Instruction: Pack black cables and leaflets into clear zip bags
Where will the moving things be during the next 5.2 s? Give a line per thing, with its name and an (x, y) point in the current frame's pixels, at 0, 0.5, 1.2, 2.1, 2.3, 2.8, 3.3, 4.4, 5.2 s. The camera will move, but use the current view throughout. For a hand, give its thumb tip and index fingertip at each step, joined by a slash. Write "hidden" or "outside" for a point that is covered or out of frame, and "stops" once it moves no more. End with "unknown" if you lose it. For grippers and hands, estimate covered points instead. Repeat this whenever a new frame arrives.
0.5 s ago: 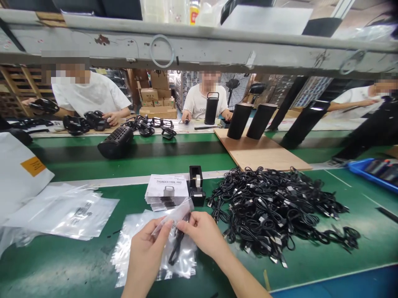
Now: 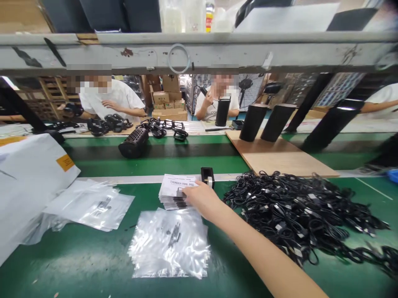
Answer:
white product leaflet: (178, 185) (163, 263) (232, 238) (226, 242) (228, 256) (238, 250) (230, 266) (178, 234) (182, 236)
right hand: (187, 199)/(183, 196) (180, 284)/(172, 265) (244, 244)/(237, 240) (235, 249)/(230, 244) (236, 263)/(231, 260) (244, 259)/(238, 256) (234, 273)/(229, 274) (224, 210)/(233, 217) (211, 239)/(205, 235)

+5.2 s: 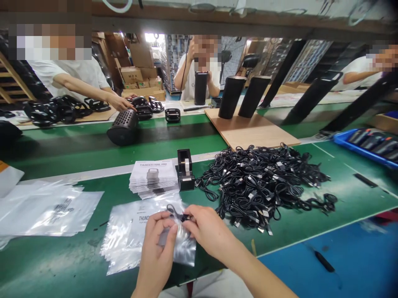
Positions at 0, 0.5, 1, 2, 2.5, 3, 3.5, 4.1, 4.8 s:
white product leaflet: (154, 228) (152, 226) (150, 294) (161, 220) (167, 213) (167, 205) (166, 209) (160, 205) (158, 208)
clear zip bag: (151, 232) (149, 232) (149, 279) (161, 219) (166, 209) (167, 204) (166, 209) (160, 206) (158, 209)
coiled black cable: (178, 215) (150, 232) (153, 234) (159, 238) (168, 223) (168, 215) (169, 214) (163, 217) (161, 222)
left hand: (174, 225)/(175, 227) (145, 207)/(149, 207) (149, 256)/(161, 245) (144, 203)/(156, 204) (154, 206)/(157, 204) (156, 201)/(160, 200) (145, 190)/(152, 183) (153, 201)/(153, 207) (151, 204)/(151, 212)
right hand: (187, 222)/(182, 219) (151, 243)/(156, 240) outside/(164, 275) (170, 235)/(168, 193) (181, 188)/(176, 195) (186, 188)/(181, 174) (192, 187)/(179, 194) (184, 171)/(191, 180) (176, 203)/(178, 210)

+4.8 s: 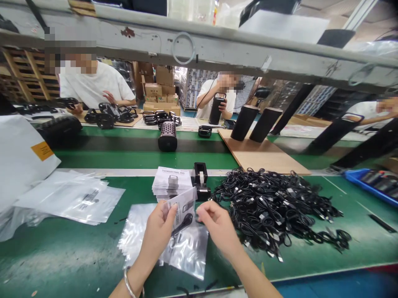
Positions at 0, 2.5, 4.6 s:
white product leaflet: (172, 179) (168, 179) (205, 240)
right hand: (199, 207)/(199, 214) (174, 190)/(173, 182) (222, 231)/(215, 234)

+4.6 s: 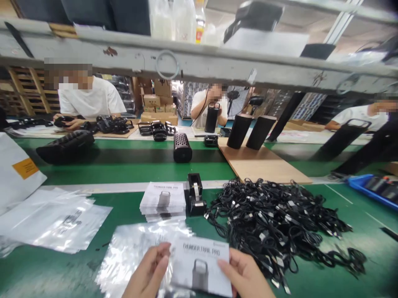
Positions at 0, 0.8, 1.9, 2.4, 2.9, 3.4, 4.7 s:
white product leaflet: (200, 265) (215, 258) (196, 273) (148, 255) (154, 246) (153, 247) (159, 239)
clear zip bag: (149, 255) (151, 255) (151, 257) (148, 259) (153, 257) (151, 258) (159, 244)
coiled black cable: hidden hidden hidden hidden (190, 243) (191, 244) (161, 260)
left hand: (167, 252)/(170, 245) (172, 245)/(173, 254) (175, 257)/(176, 259) (178, 261)/(178, 268) (178, 252)/(179, 258) (177, 254)/(177, 260) (148, 227)/(163, 208)
right hand: (216, 256)/(209, 259) (229, 256)/(223, 251) (205, 270)/(206, 286) (184, 245)/(184, 249) (197, 252)/(195, 254) (197, 252)/(193, 256) (149, 251)/(159, 243)

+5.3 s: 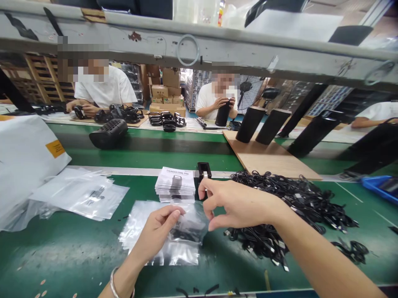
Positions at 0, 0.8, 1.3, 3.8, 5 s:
coiled black cable: (184, 233) (189, 230) (193, 231) hidden hidden
white product leaflet: (176, 180) (176, 180) (176, 180) (174, 181) (215, 232)
left hand: (179, 210)/(184, 213) (177, 207)/(180, 205) (185, 210)/(178, 222) (142, 265)/(145, 262) (178, 227)/(174, 226)
right hand: (212, 226)/(215, 225) (203, 204)/(199, 207) (216, 188)/(212, 182) (177, 186)/(178, 185) (229, 232)/(226, 236)

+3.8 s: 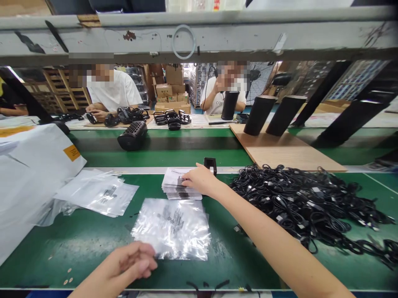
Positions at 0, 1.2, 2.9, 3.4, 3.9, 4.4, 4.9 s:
white product leaflet: (180, 178) (224, 227) (185, 226) (182, 223) (179, 220) (176, 217) (178, 225)
coiled black cable: hidden hidden hidden hidden (222, 209) (206, 222) hidden
left hand: (150, 259)/(154, 256) (185, 223)/(182, 223) (191, 231)/(190, 237) unknown
right hand: (183, 183)/(183, 182) (237, 229)/(235, 233) (193, 236)/(194, 238) (216, 219)/(220, 208) (222, 207)/(216, 197) (215, 226)/(214, 226) (197, 230)/(195, 243)

